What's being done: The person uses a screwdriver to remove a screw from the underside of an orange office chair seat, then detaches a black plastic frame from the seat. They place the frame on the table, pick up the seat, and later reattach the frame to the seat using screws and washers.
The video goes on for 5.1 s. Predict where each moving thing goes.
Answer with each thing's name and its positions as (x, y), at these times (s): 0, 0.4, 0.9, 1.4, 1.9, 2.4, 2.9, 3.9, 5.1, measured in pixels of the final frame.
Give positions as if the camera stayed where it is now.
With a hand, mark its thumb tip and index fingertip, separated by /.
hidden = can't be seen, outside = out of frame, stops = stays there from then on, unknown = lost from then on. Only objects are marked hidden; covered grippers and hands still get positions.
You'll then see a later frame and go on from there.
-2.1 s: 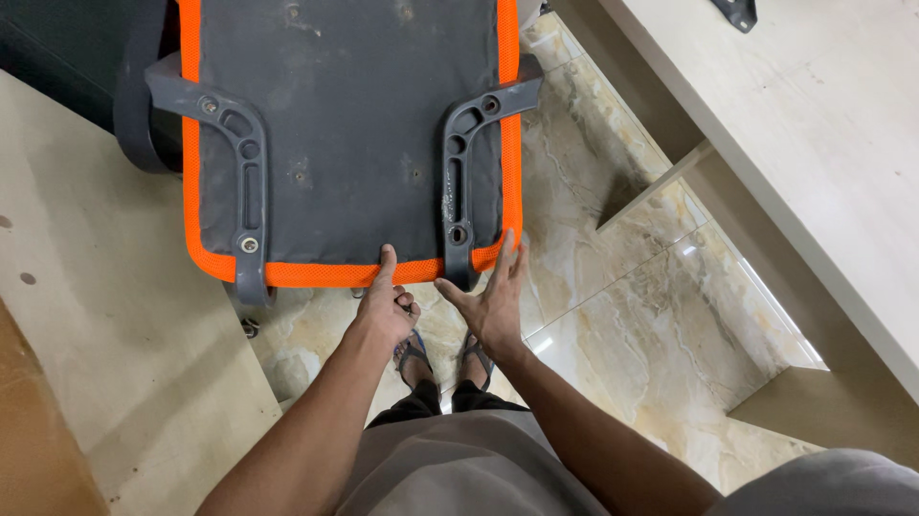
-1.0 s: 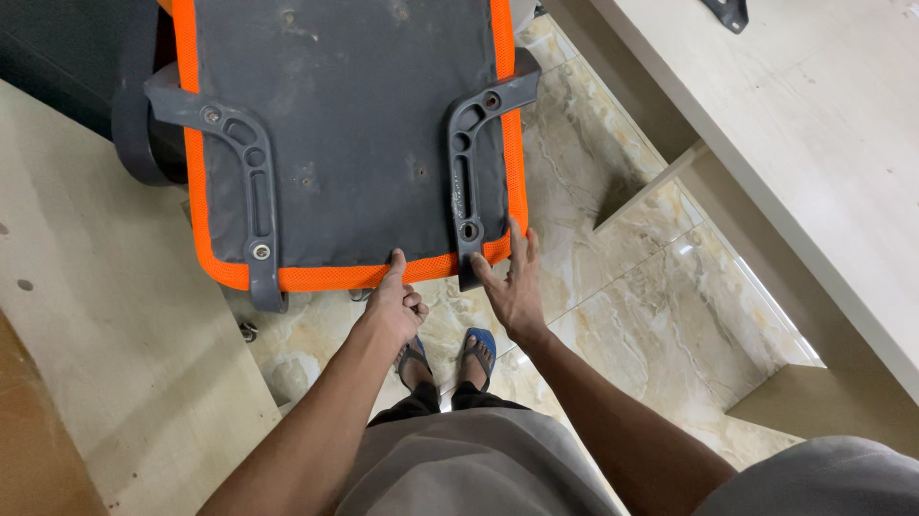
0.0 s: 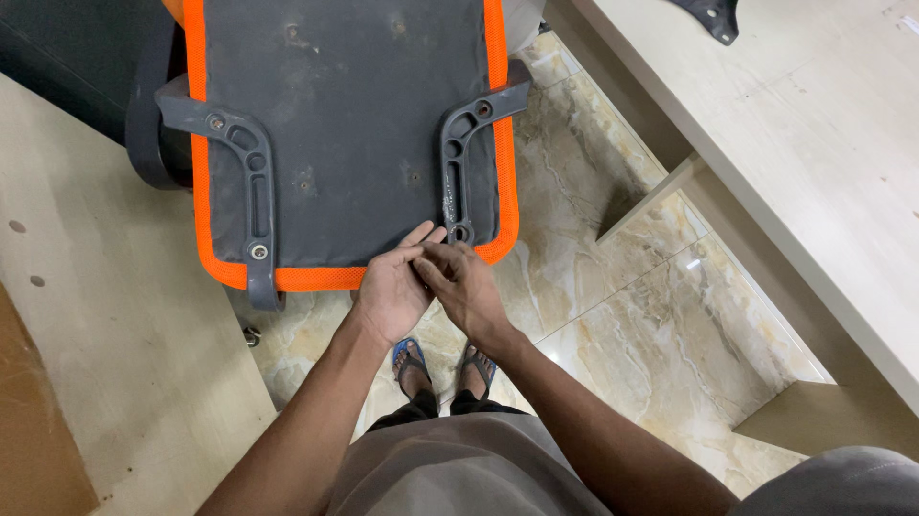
metal screw with washer: (414, 275) (418, 270) (469, 242) (458, 243) hidden hidden hidden (453, 241) hidden
orange-edged grey chair seat: (353, 135) (353, 135) (353, 135) (336, 136) (318, 129) (315, 129) (318, 130) stops
left hand: (415, 247)/(433, 222) (415, 250)/(430, 240) (410, 278)/(407, 303) (415, 261)/(414, 287) stops
right hand: (420, 263)/(422, 249) (425, 273)/(422, 270) (469, 242)/(466, 243) (460, 242)/(459, 246) (451, 244)/(448, 238) (449, 243)/(461, 242) stops

